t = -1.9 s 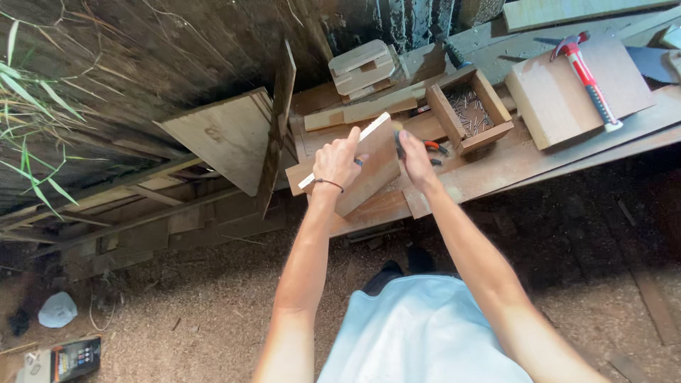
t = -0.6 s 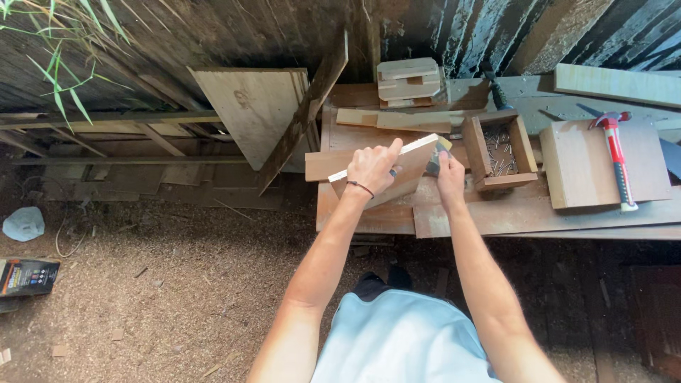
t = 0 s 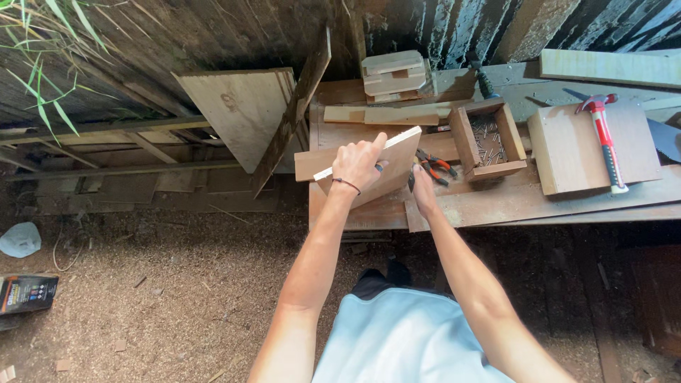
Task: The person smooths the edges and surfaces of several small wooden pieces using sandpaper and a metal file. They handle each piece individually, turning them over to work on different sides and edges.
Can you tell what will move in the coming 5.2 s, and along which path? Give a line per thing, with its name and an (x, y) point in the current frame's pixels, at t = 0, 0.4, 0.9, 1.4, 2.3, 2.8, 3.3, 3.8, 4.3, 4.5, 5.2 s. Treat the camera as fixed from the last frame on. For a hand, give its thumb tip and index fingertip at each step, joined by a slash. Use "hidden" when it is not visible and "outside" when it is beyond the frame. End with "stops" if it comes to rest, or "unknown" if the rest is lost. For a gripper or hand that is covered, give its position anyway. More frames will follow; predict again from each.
rectangular plywood board: (383, 173) (385, 168) (385, 170) (382, 174) (378, 172) (364, 180) (353, 185) (355, 176) (353, 172) (356, 176) (372, 166)
worn folded sandpaper: (412, 179) (418, 166) (424, 152) (420, 151) (417, 133) (415, 126) (386, 134) (349, 151) (341, 150) (381, 130) (328, 155)
left hand: (386, 164)/(378, 145) (388, 161)/(380, 143) (387, 161)/(378, 145) (385, 163)/(379, 147) (374, 159)/(375, 139) (340, 182)/(334, 171) (329, 187)/(325, 178) (339, 177)/(337, 169) stops
right hand: (417, 163)/(405, 160) (426, 145)/(411, 140) (424, 152)/(414, 149) (425, 153)/(413, 146) (422, 133)/(409, 128) (389, 145)/(389, 126) (385, 147)/(377, 132) (344, 174)/(331, 156) (343, 172)/(328, 155) (374, 144)/(363, 128) (338, 168)/(318, 158)

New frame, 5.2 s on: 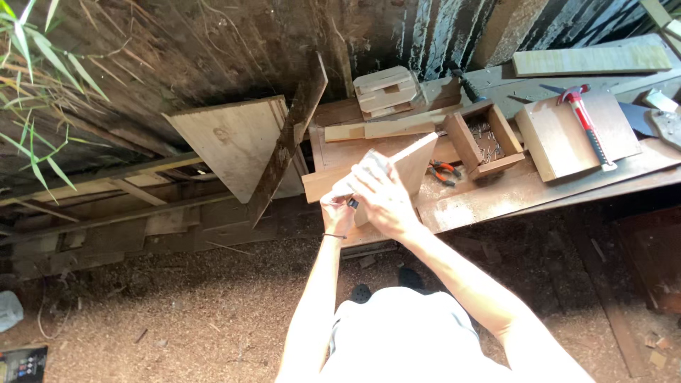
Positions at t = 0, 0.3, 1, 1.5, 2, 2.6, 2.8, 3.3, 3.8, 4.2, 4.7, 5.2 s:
rectangular plywood board: (394, 177) (396, 174) (377, 141) (368, 126) (393, 166) (396, 169) (398, 167) (392, 171) (394, 170) (393, 168) (394, 159) (400, 153)
worn folded sandpaper: (362, 172) (441, 117) (467, 164) (468, 163) (460, 156) (428, 113) (439, 99) (411, 121) (412, 135) (410, 121) (368, 149) (361, 150)
left hand: (360, 191)/(356, 184) (365, 188)/(362, 178) (339, 112)/(335, 112) (304, 165)/(302, 154) (365, 156)/(361, 145) (377, 170)/(371, 168) (376, 169)/(370, 166) (376, 168)/(370, 166) (378, 168)/(371, 167) (377, 168)/(370, 166) (368, 166)/(365, 157) (368, 167)/(366, 160)
right hand: (373, 184)/(352, 176) (448, 129)/(446, 116) (478, 152)/(471, 149) (438, 131)/(439, 121) (423, 131)/(425, 120) (434, 106)/(444, 90) (437, 115)/(445, 76) (411, 146)/(405, 111) (428, 146)/(405, 103) (420, 131)/(404, 116) (368, 166)/(356, 142) (365, 165)/(347, 149)

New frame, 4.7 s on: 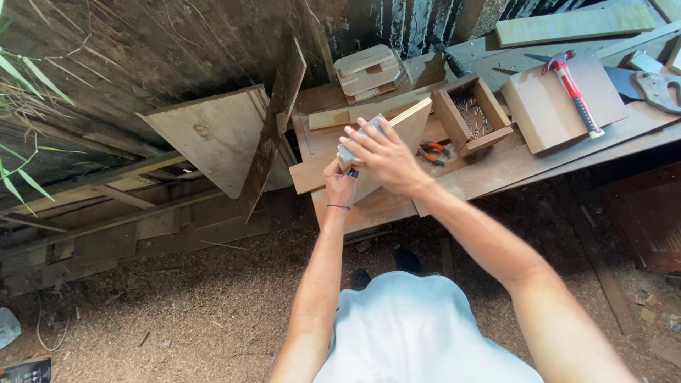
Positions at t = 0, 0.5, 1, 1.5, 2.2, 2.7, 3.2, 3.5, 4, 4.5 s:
rectangular plywood board: (386, 149) (392, 142) (382, 154) (383, 154) (400, 148) stops
worn folded sandpaper: (360, 141) (352, 142) (384, 116) (403, 97) (440, 112) (436, 104) (437, 104) (440, 105) (431, 137) (435, 123)
left hand: (360, 158)/(357, 149) (361, 159)/(358, 152) (362, 159)/(359, 152) (363, 158)/(360, 152) (414, 134)/(403, 109) (406, 132)/(401, 109) (407, 130)/(401, 111) stops
right hand: (360, 158)/(346, 135) (358, 157)/(338, 143) (387, 136)/(373, 122) (406, 116)/(399, 108) (446, 108)/(431, 107) (444, 102)/(426, 100) (442, 103)/(426, 104) (448, 103)/(433, 103) (431, 125)/(419, 121) (442, 113)/(427, 108)

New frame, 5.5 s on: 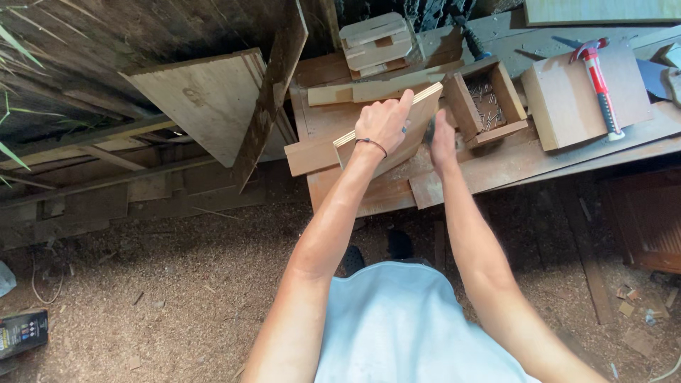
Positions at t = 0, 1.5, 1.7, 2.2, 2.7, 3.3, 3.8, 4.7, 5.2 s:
rectangular plywood board: (399, 134) (360, 138) (361, 147) (355, 160) (357, 156) (352, 153) (354, 159) (362, 155) (371, 157)
worn folded sandpaper: (431, 128) (465, 97) (411, 82) (392, 108) (416, 113) (409, 121) (409, 126) (433, 151) (395, 159)
left hand: (405, 124)/(402, 104) (326, 136)/(314, 123) (330, 152)/(319, 146) (324, 165)/(315, 154) (324, 165)/(315, 157) (318, 165)/(311, 156) (321, 165)/(316, 156) (327, 171)/(306, 157) (363, 157)/(348, 136)
right hand: (441, 112)/(421, 112) (483, 87)/(466, 88) (418, 85)/(409, 77) (377, 117)/(372, 108) (409, 123)/(413, 107) (404, 134)/(403, 129) (393, 132)/(392, 123) (431, 151)/(435, 142) (401, 170)/(397, 163)

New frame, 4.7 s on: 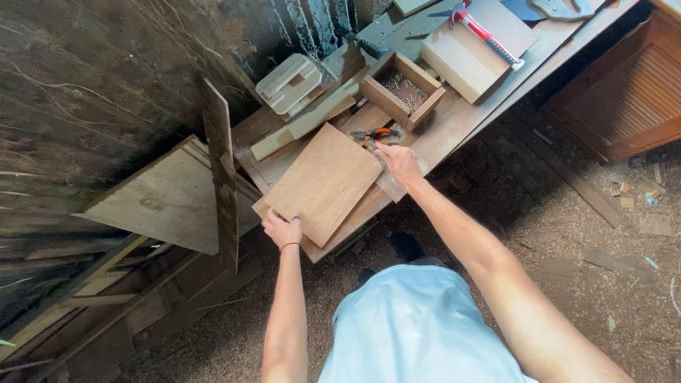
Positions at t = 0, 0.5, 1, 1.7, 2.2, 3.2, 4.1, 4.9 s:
worn folded sandpaper: (378, 152) (350, 173) (336, 136) (337, 146) (334, 146) (332, 134) (329, 132) (324, 133)
left hand: (298, 211)/(274, 207) (324, 185)/(303, 173) (325, 185)/(304, 173) (318, 184)/(298, 173) stops
right hand: (377, 153)/(376, 144) (361, 180)/(354, 175) (349, 141)/(338, 128) (351, 149)/(337, 135) (348, 145)/(334, 138) (348, 133)/(333, 130) (345, 134)/(330, 131) (341, 127)/(325, 124)

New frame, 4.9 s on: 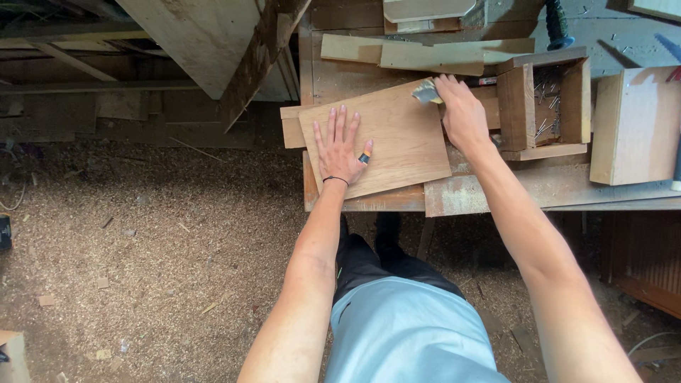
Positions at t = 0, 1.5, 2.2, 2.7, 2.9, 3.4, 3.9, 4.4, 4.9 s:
worn folded sandpaper: (427, 93) (429, 91) (439, 165) (439, 171) (461, 144) (461, 107) (465, 111) stops
left hand: (369, 142)/(357, 111) (369, 141)/(356, 109) (367, 140)/(354, 110) (368, 140)/(356, 110) (368, 138)/(355, 109) (369, 140)/(356, 110) (371, 139)/(358, 108) (370, 140)/(356, 112) (385, 146)/(378, 124)
right hand: (451, 101)/(436, 82) (452, 109)/(439, 80) (459, 175)/(444, 156) (461, 183)/(445, 165) (481, 160)/(469, 137) (457, 136)/(459, 103) (541, 138)/(538, 131) (526, 124)/(532, 116) (536, 125)/(541, 117)

